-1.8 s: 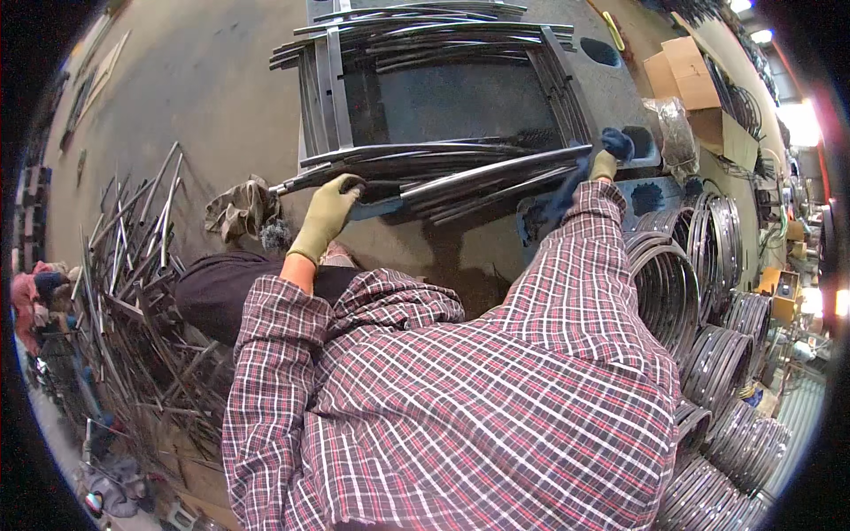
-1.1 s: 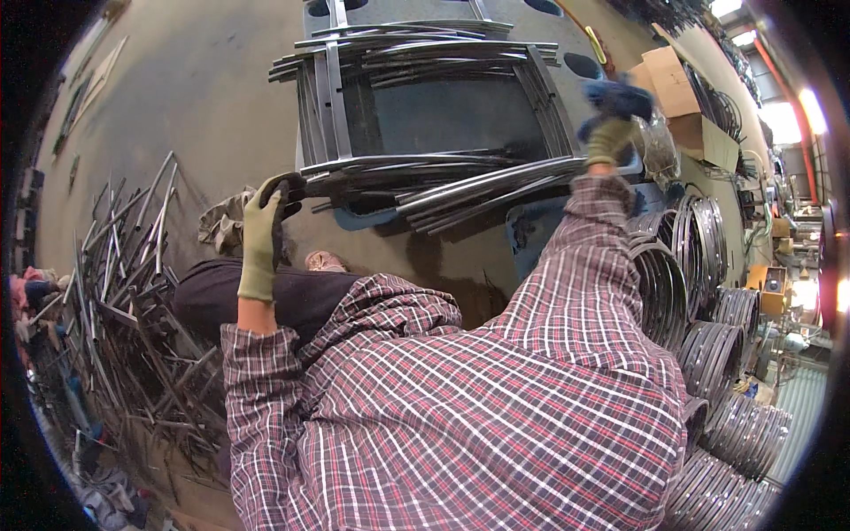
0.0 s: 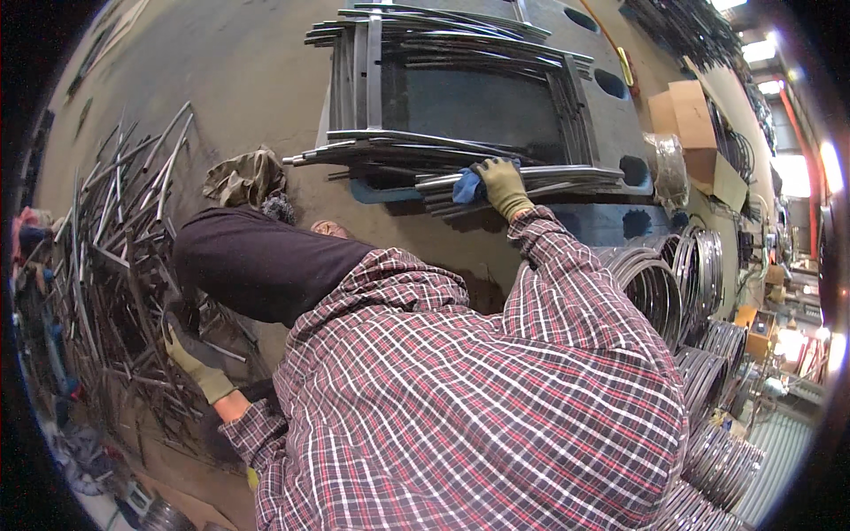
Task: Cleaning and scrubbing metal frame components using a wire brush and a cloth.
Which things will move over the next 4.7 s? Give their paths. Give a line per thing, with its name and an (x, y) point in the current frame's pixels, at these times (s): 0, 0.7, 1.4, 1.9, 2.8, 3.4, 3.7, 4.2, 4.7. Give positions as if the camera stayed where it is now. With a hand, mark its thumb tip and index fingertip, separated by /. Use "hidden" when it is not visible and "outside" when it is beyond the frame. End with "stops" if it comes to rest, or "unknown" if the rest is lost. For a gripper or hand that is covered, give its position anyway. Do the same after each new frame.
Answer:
blue cloth: (467, 186) (188, 159) (257, 314) (259, 298) (261, 314) (261, 320) (259, 328) (242, 340) (233, 336)
left hand: (168, 323)/(172, 306) (252, 349)/(247, 344) (236, 326)/(236, 324) (239, 287)/(233, 283) (234, 394)/(222, 408) (230, 395)/(225, 404) (186, 419)/(179, 422) (90, 310)/(73, 314) (99, 306)/(94, 315)
right hand: (483, 174)/(473, 165) (190, 168)/(175, 163) (253, 320)/(253, 316) (267, 291)/(261, 293) (260, 308)/(257, 304) (260, 312)/(257, 309) (258, 314)/(258, 311) (244, 322)/(240, 322) (234, 317)/(232, 316)

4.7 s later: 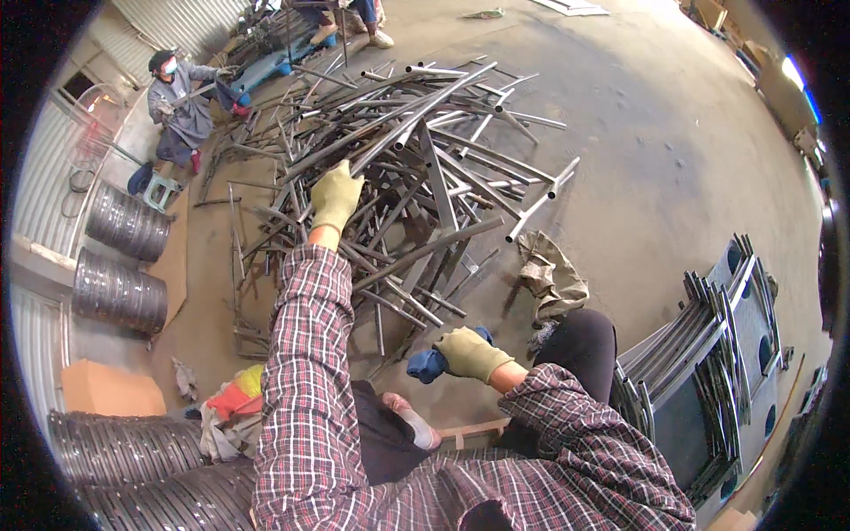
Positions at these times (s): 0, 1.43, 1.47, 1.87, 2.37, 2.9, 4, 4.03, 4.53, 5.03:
blue cloth: (426, 364) (478, 271) (484, 268) (510, 210) (506, 184) (503, 177) (711, 262) (723, 266) (780, 308) (606, 299)
H-shaped metal frame with curved crossbar: hidden hidden hidden hidden (482, 158) (467, 168) (658, 173) (668, 171) (668, 238) (460, 328)
metal frame with long dark curved tube: (425, 250) (425, 250) (425, 250) (425, 250) (405, 263) (373, 224) (394, 239) (399, 239) (342, 381) hidden
metal frame with long gray curved tube: (418, 113) (360, 228) stops
left hand: (362, 177)/(346, 170) (349, 241)/(338, 220) (351, 240)/(340, 217) (399, 282)/(389, 250) (417, 275)/(405, 244) (370, 239)/(365, 217) (386, 250)/(380, 226) (390, 255)/(384, 230) (459, 363)/(433, 285) (328, 344)/(337, 312)
right hand: (447, 359)/(444, 353) (489, 286)/(494, 272) (491, 283)/(496, 270) (513, 215)/(514, 203) (527, 178)/(525, 169) (525, 178)/(528, 171) (710, 265)/(705, 251) (722, 269)/(717, 256) (778, 297)/(780, 260) (599, 295)/(583, 258)

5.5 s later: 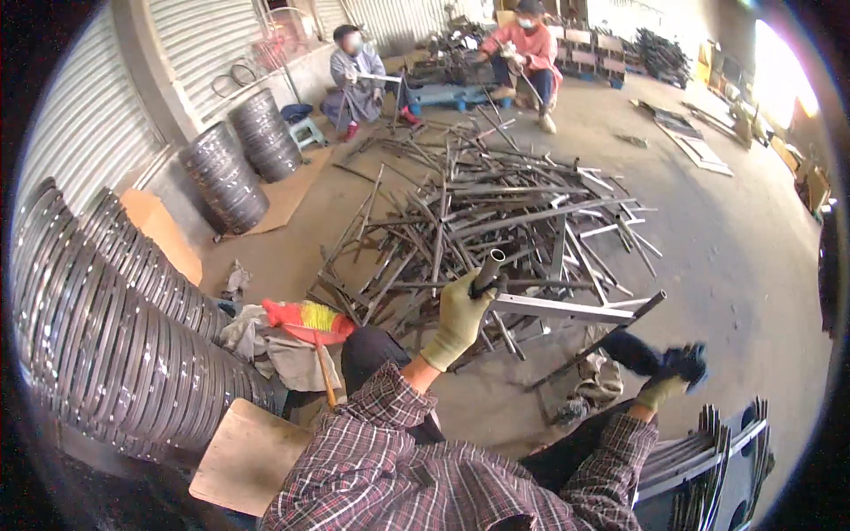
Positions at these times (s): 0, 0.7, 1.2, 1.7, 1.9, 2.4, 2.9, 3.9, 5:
blue cloth: (651, 357) (647, 348) (649, 349) (647, 348) (646, 348) (644, 348) (641, 335) (633, 337) (657, 237)
H-shaped metal frame with curved crossbar: (560, 309) (608, 319) (612, 320) (611, 319) (611, 319) (608, 319) (583, 299) (567, 296) (530, 245)
left hand: (494, 291)/(486, 274) (572, 295)/(568, 279) (576, 296)/(572, 279) (574, 303)/(577, 273) (576, 302)/(578, 272) (572, 304)/(575, 276) (527, 275)/(527, 258) (506, 256)/(496, 243) (411, 253)/(421, 251)
right hand: (691, 356)/(689, 345) (660, 335)/(653, 338) (666, 335)/(661, 333) (660, 334)/(656, 335) (658, 335)/(655, 337) (657, 336)/(652, 336) (646, 325)/(638, 323) (645, 320)/(639, 318) (642, 202)/(644, 200)

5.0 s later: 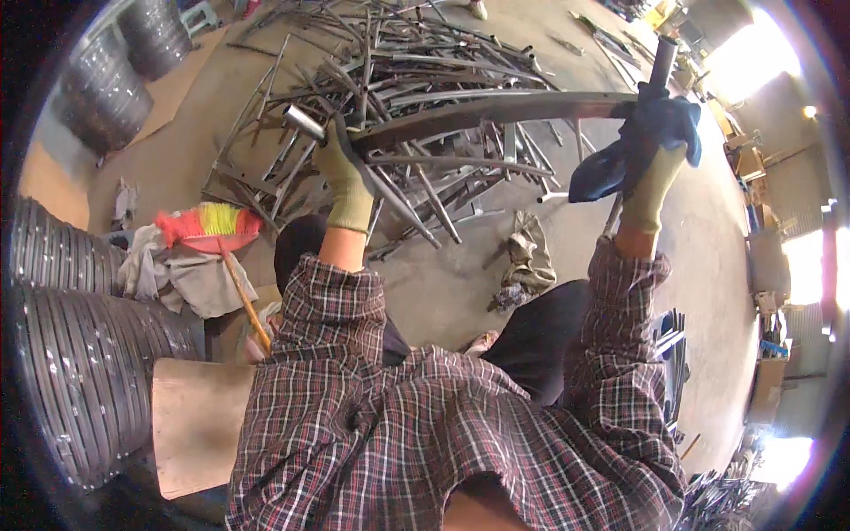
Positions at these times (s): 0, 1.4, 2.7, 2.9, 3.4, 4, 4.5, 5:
blue cloth: (651, 135) (584, 256) (581, 243) (569, 242) (580, 246) (666, 203) (692, 190) (689, 172)
H-shaped metal frame with curved crossbar: (491, 110) (565, 209) (550, 177) (542, 174) (543, 179) (551, 123) (561, 112) (547, 97)
left hand: (326, 119)/(337, 117) (547, 156)/(543, 133) (522, 157)/(523, 134) (509, 153)/(518, 130) (494, 148)/(495, 125) (405, 105)/(413, 101) (409, 103)/(413, 95) (402, 102)/(405, 90)
right hand: (641, 96)/(643, 94) (599, 242)/(592, 244) (592, 237)/(592, 237) (585, 229)/(581, 232) (584, 235)/(577, 230) (665, 177)/(666, 174) (698, 156)/(699, 149) (701, 141)/(709, 130)

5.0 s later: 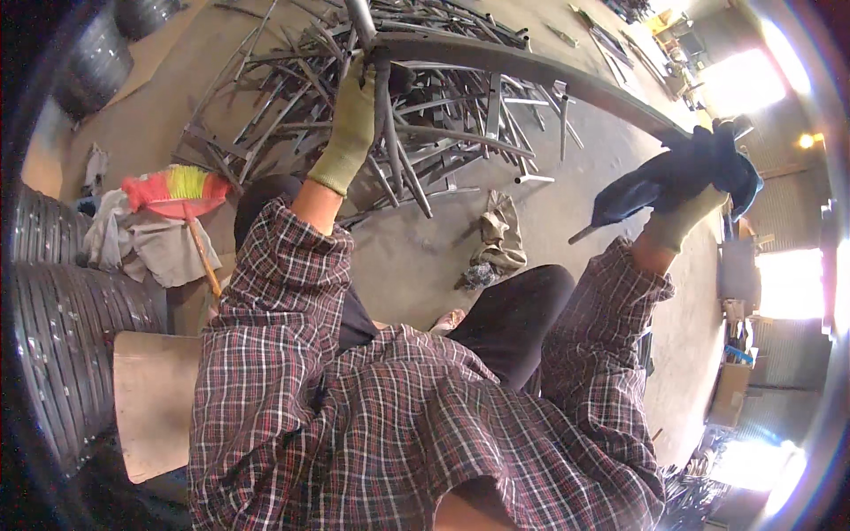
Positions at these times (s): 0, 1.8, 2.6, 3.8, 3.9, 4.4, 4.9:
blue cloth: (684, 173) (548, 246) (551, 240) (727, 199) (736, 187) (659, 192) (573, 234)
H-shaped metal frame with curved crossbar: (534, 69) (518, 164) (509, 179) (573, 125) (562, 106) (494, 127) (502, 167)
left hand: (370, 64)/(376, 52) (478, 125)/(479, 101) (505, 154)/(468, 117) (313, 100)/(359, 101) (317, 90)/(365, 92) (277, 111)/(327, 100) (399, 94)/(390, 98)
right hand: (702, 143)/(711, 132) (564, 230)/(558, 224) (559, 215)/(550, 215) (724, 165)/(732, 158) (719, 154)/(724, 147) (661, 162)/(662, 150) (588, 217)/(589, 206)

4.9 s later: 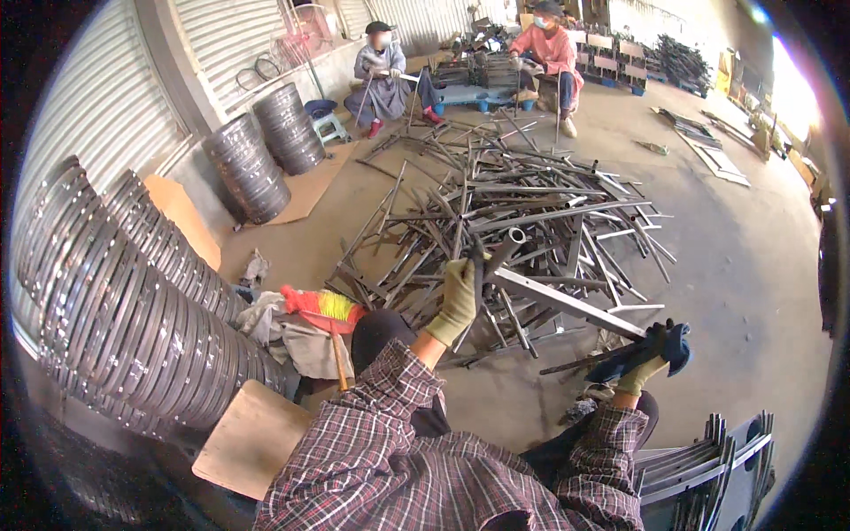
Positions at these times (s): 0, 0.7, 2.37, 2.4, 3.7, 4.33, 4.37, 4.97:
blue cloth: (653, 350) (649, 363) (637, 361) (640, 355) (681, 257) (637, 387) (639, 386) (630, 373)
H-shaped metal frame with curved crossbar: (568, 303) (596, 311) (567, 307) (568, 301) (534, 235) (612, 316) (614, 316) (596, 307)
left hand: (472, 259)/(473, 260) (543, 262)/(537, 273) (488, 279)/(484, 265) (484, 277)/(479, 263) (445, 248)/(448, 255) (557, 270)/(553, 256) (565, 274)/(563, 263) (559, 268)/(557, 257)
right hand: (664, 331)/(667, 320) (663, 344)/(655, 343) (653, 334)/(644, 336) (654, 332)/(647, 331) (682, 216)/(684, 212) (661, 364)/(641, 355) (663, 366)/(638, 354) (640, 346)/(632, 339)

